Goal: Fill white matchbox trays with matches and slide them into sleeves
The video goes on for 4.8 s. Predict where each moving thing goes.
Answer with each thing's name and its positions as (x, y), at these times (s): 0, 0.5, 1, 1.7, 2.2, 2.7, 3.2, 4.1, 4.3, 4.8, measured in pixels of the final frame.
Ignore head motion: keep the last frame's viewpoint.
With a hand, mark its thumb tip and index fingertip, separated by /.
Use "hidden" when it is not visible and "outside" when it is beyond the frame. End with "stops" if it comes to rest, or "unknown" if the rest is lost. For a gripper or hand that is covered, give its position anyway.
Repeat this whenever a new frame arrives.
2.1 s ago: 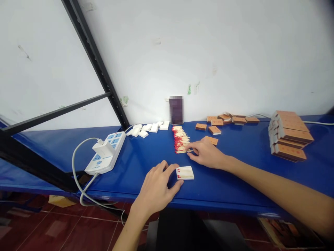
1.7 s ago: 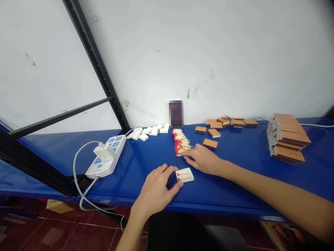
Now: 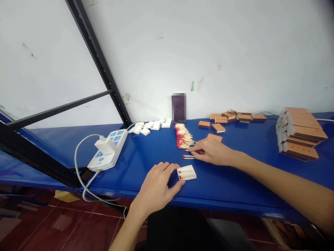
right hand: (192, 153)/(196, 159) (189, 152)/(188, 155) (190, 154)/(189, 158) (188, 153)/(189, 158) (195, 148)/(195, 151) (191, 149)/(191, 150) stops

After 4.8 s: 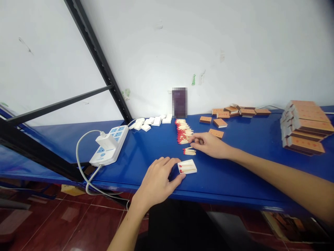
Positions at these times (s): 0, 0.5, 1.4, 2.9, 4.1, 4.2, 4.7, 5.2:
right hand: (191, 145)/(190, 147) (192, 144)/(184, 144) (191, 144)/(184, 145) (188, 146)/(183, 146) (189, 153)/(185, 150) (189, 154)/(186, 152) (190, 153)/(190, 157) (189, 153)/(189, 155)

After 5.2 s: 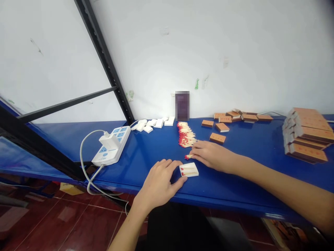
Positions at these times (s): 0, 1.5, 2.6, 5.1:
small bunch of red-tipped matches: (190, 156) (189, 154) (187, 168) (188, 170)
left hand: (185, 176)/(184, 167) (185, 175)/(182, 166) (184, 176)/(182, 167) outside
right hand: (191, 155)/(191, 158) (190, 153)/(190, 157) (191, 157)/(189, 159) (211, 204)/(209, 210)

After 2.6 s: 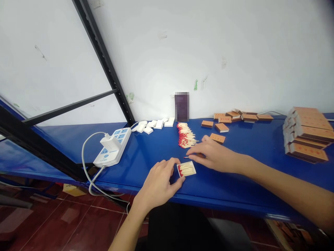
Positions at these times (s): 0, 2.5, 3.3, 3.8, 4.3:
small bunch of red-tipped matches: hidden hidden (191, 147) (193, 150) (195, 153)
left hand: (183, 177)/(182, 168) outside (177, 174)/(178, 165) stops
right hand: (190, 158)/(188, 160) (209, 204)/(207, 211) (197, 146)/(199, 149) (198, 149)/(202, 153) (201, 155)/(207, 157)

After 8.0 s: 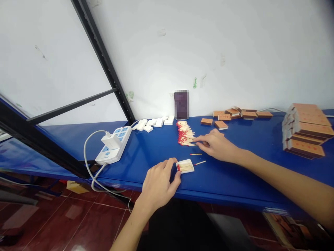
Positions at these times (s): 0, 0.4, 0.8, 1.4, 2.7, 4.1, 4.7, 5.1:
small bunch of red-tipped matches: (196, 154) (196, 154) (195, 152) (193, 152) (194, 153) (188, 153) stops
right hand: (196, 144)/(192, 143) (195, 145)/(195, 148) (197, 150)/(200, 153) (197, 158)/(200, 159) (196, 153)/(192, 151) (191, 152)/(187, 148) (190, 149)/(186, 146) (190, 148)/(187, 147)

